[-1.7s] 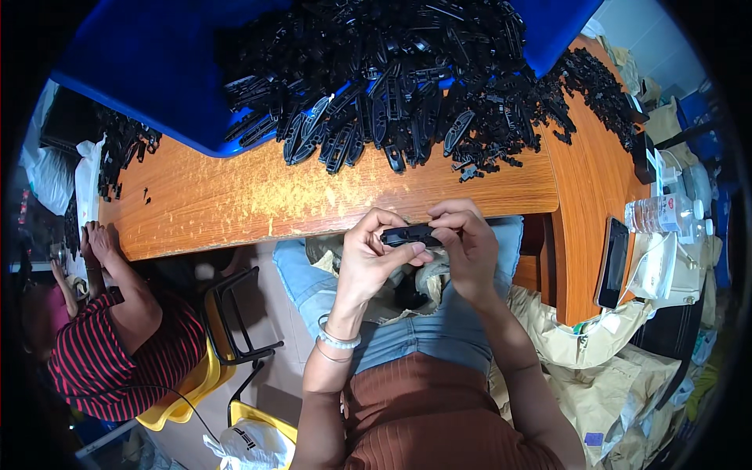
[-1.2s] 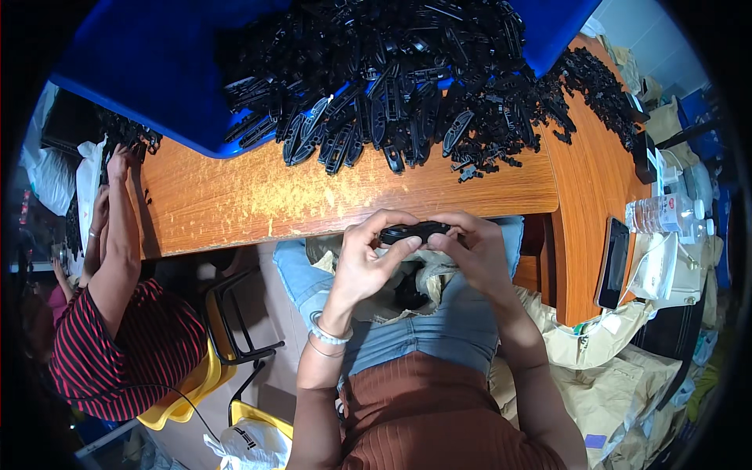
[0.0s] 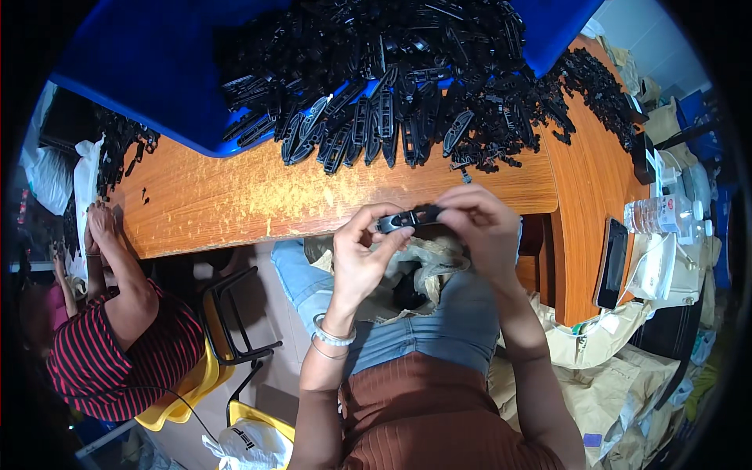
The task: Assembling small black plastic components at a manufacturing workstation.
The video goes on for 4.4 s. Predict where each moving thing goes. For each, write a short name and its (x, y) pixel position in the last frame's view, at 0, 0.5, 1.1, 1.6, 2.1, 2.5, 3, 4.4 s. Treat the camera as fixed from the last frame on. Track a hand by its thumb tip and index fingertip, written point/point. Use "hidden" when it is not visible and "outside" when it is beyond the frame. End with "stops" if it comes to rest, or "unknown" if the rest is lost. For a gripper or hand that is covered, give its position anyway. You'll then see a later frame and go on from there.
woven sack: (399, 280) (399, 280) (388, 275) (410, 292) (410, 286) stops
black oval plastic shell: (408, 220) (415, 228) (401, 288) hidden hidden hidden hidden hidden
black oval plastic shell: hidden hidden hidden hidden (392, 145) (391, 135) (380, 170) hidden
small black plastic insert: (465, 176) (465, 176) (465, 176) (465, 176) (465, 176) (455, 168) (440, 192) hidden
left hand: (404, 229)/(397, 211) (411, 235)/(406, 218) (362, 296)/(357, 261) (351, 336)/(362, 322) (370, 250)/(364, 235) (396, 123)/(375, 102) (391, 180)/(375, 161) (409, 125)/(395, 113)
right hand: (448, 212)/(444, 200) (438, 232)/(437, 211) (422, 284)/(414, 273) (487, 325)/(477, 322) (481, 206)/(484, 203) (459, 177)/(455, 168) (455, 199)/(451, 188) (455, 167)/(456, 161)

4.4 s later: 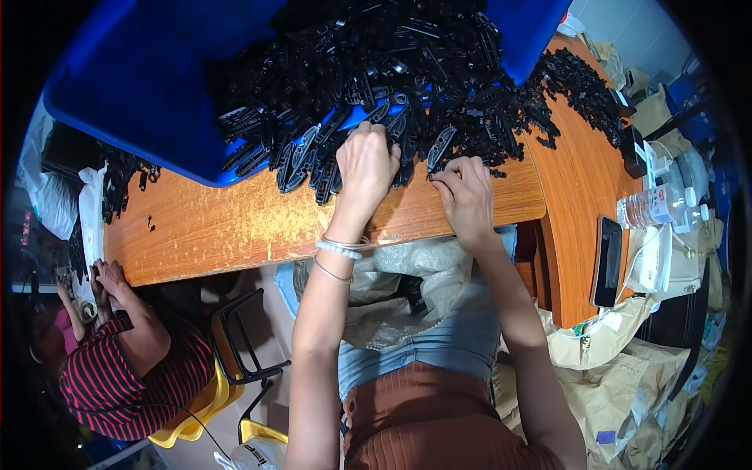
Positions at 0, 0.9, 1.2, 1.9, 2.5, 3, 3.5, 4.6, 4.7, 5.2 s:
black oval plastic shell: (378, 129) (403, 249) (410, 252) (422, 255) hidden hidden hidden hidden hidden hidden
black oval plastic shell: hidden hidden hidden hidden (398, 156) (410, 222) (430, 236) (423, 250) (426, 251) hidden
small black plastic insert: hidden hidden hidden hidden (445, 176) (445, 210) (430, 220) hidden hidden hidden
left hand: (394, 145)/(381, 134) (406, 257)/(405, 236) (410, 263)/(408, 247) (424, 264)/(421, 253) (399, 152)/(392, 139) (413, 235)/(411, 210) (419, 241)/(414, 209) (426, 261)/(426, 245) (425, 258)/(426, 245) (444, 153)/(429, 144)
right hand: (441, 182)/(442, 176) (431, 246)/(429, 237) (425, 261)/(419, 237) (437, 262)/(432, 247) (451, 163)/(449, 154) (459, 207)/(452, 197) (451, 226)/(444, 219) (439, 261)/(437, 241) (442, 262)/(439, 241) (455, 158)/(456, 155)

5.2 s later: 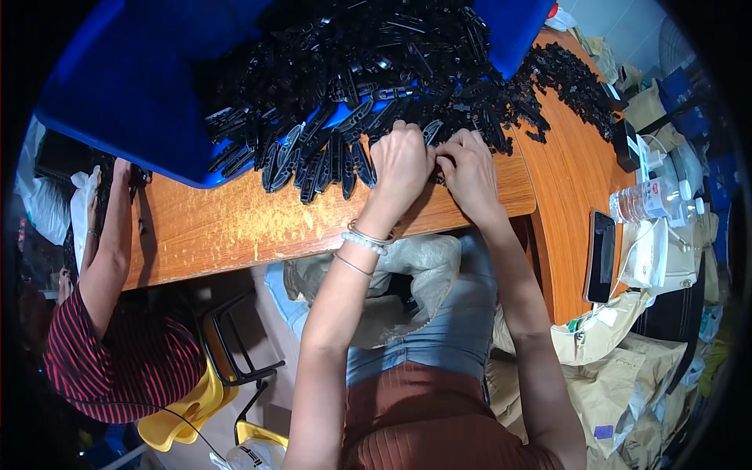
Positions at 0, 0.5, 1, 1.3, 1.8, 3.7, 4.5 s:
black oval plastic shell: (429, 134) (395, 176) (401, 215) (402, 219) (411, 235) hidden hidden
black oval plastic shell: (363, 163) (363, 163) (363, 163) (363, 163) (363, 163) (367, 153) (386, 208)
left hand: (431, 149)/(415, 140) (396, 178)/(397, 160) (413, 226)/(412, 205) (414, 224)/(414, 204) (413, 238)/(418, 220) (384, 179)/(372, 173) (392, 215)/(387, 198)
right hand: (442, 153)/(442, 151) (462, 161)/(460, 144) (429, 208)/(423, 197) (433, 212)/(428, 198) (435, 238)/(429, 217) (435, 228)/(432, 218) (429, 204)/(426, 196)

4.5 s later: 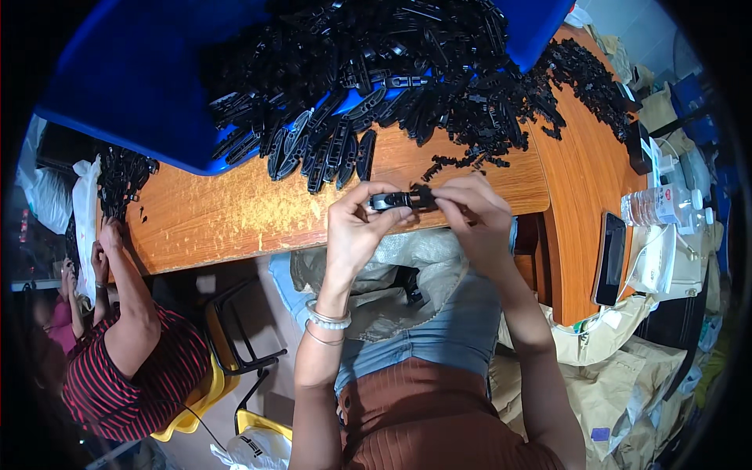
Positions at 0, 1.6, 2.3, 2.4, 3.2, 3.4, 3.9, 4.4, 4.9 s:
black oval plastic shell: (399, 201) (416, 230) hidden hidden hidden hidden hidden hidden hidden
black oval plastic shell: (365, 155) (365, 155) (401, 178) (400, 174) (410, 216) (415, 220) hidden hidden hidden
black oval plastic shell: hidden hidden hidden hidden hidden hidden (338, 142) (395, 200) (423, 217)
small black plastic insert: hidden (446, 160) (446, 160) (446, 160) (446, 160) (446, 160) (446, 161) (435, 179) (431, 198)
left hand: (404, 208)/(400, 190) (416, 233)/(419, 222) (391, 195)/(385, 182) (386, 185)/(380, 169) (412, 225)/(406, 208) (413, 228)/(412, 212) (345, 143)/(332, 123) (400, 214)/(390, 176) (412, 226)/(408, 198)
right hand: (443, 198)/(441, 190) (442, 238)/(434, 221) (446, 185)/(445, 178) (446, 188)/(446, 183) (436, 226)/(431, 209) (435, 233)/(431, 210) (452, 165)/(452, 154) (445, 171)/(434, 159) (447, 206)/(440, 195)

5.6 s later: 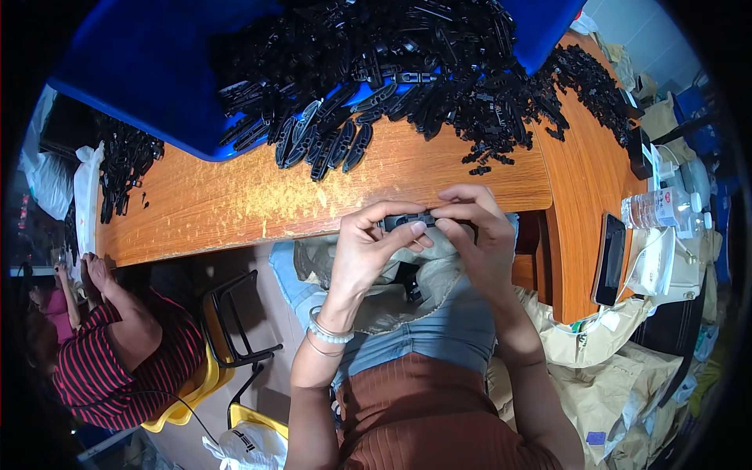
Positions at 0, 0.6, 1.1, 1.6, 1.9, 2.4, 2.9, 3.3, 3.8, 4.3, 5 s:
black oval plastic shell: (357, 148) (361, 143) (393, 174) (405, 203) (406, 206) (415, 261) hidden hidden hidden hidden hidden
small black plastic insert: (479, 170) (479, 170) (453, 159) (422, 198) hidden hidden hidden hidden hidden hidden hidden
black oval plastic shell: hidden hidden (343, 144) (343, 144) (343, 144) (343, 144) (379, 162) (423, 206) (421, 212) (420, 262) hidden
small black plastic insert: hidden hidden hidden hidden hidden (478, 170) (472, 181) (445, 204) hidden hidden hidden
black oval plastic shell: hidden hidden hidden hidden hidden hidden (325, 155) (325, 155) (325, 155) (325, 155) (356, 160)
left hand: (421, 230)/(422, 209) (372, 157)/(361, 145) (384, 173)/(381, 171) (414, 215)/(410, 192) (416, 211)/(414, 193) (373, 175)/(369, 172) (380, 173)/(367, 165) (421, 219)/(418, 193) (425, 224)/(422, 202) (391, 202)/(396, 204) (354, 177)/(361, 156)
right hand: (443, 220)/(442, 205) (460, 210)/(457, 200) (457, 155)/(451, 144) (437, 199)/(431, 188) (438, 205)/(435, 185) (446, 238)/(436, 227) (476, 176)/(472, 167) (460, 203)/(454, 192) (451, 215)/(451, 199) (443, 240)/(436, 223) (489, 174)/(488, 168)

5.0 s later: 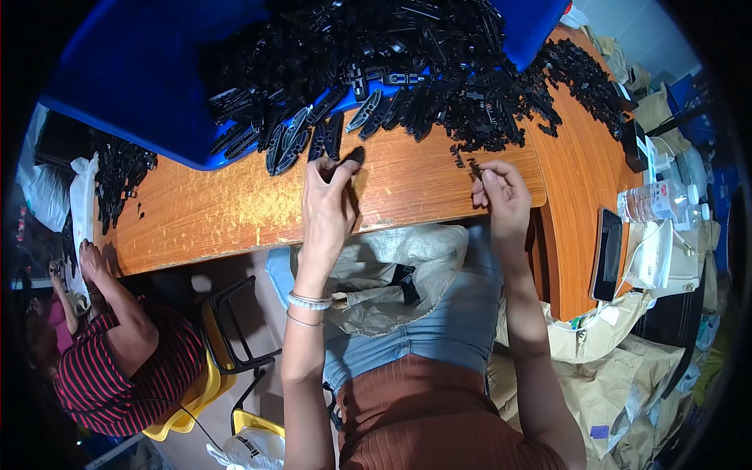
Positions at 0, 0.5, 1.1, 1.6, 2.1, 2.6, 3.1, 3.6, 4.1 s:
black oval plastic shell: (347, 164) (408, 206) (408, 222) (417, 225) hidden hidden hidden hidden hidden
small black plastic insert: (476, 170) (443, 195) (425, 217) hidden hidden hidden hidden hidden hidden
black oval plastic shell: (364, 110) (364, 110) (364, 110) (364, 110) (371, 109) (398, 199) (411, 209) (406, 216) (401, 217)
small black plastic insert: (458, 157) (458, 157) (458, 157) (458, 157) (455, 154) (428, 191) hidden hidden hidden
left hand: (346, 182)/(352, 160) (406, 221)/(406, 197) (423, 236)/(418, 215) (413, 218)/(419, 214) (380, 130)/(363, 123) (404, 214)/(391, 176) (409, 206)/(412, 181) (415, 226)/(417, 203) (419, 226)/(421, 209)
right hand: (482, 174)/(481, 167) (461, 196)/(452, 186) (439, 216)/(439, 210) (435, 233)/(430, 215) (462, 157)/(464, 155) (439, 202)/(442, 190) (430, 213)/(426, 198) (437, 216)/(430, 207) (436, 220)/(429, 211)

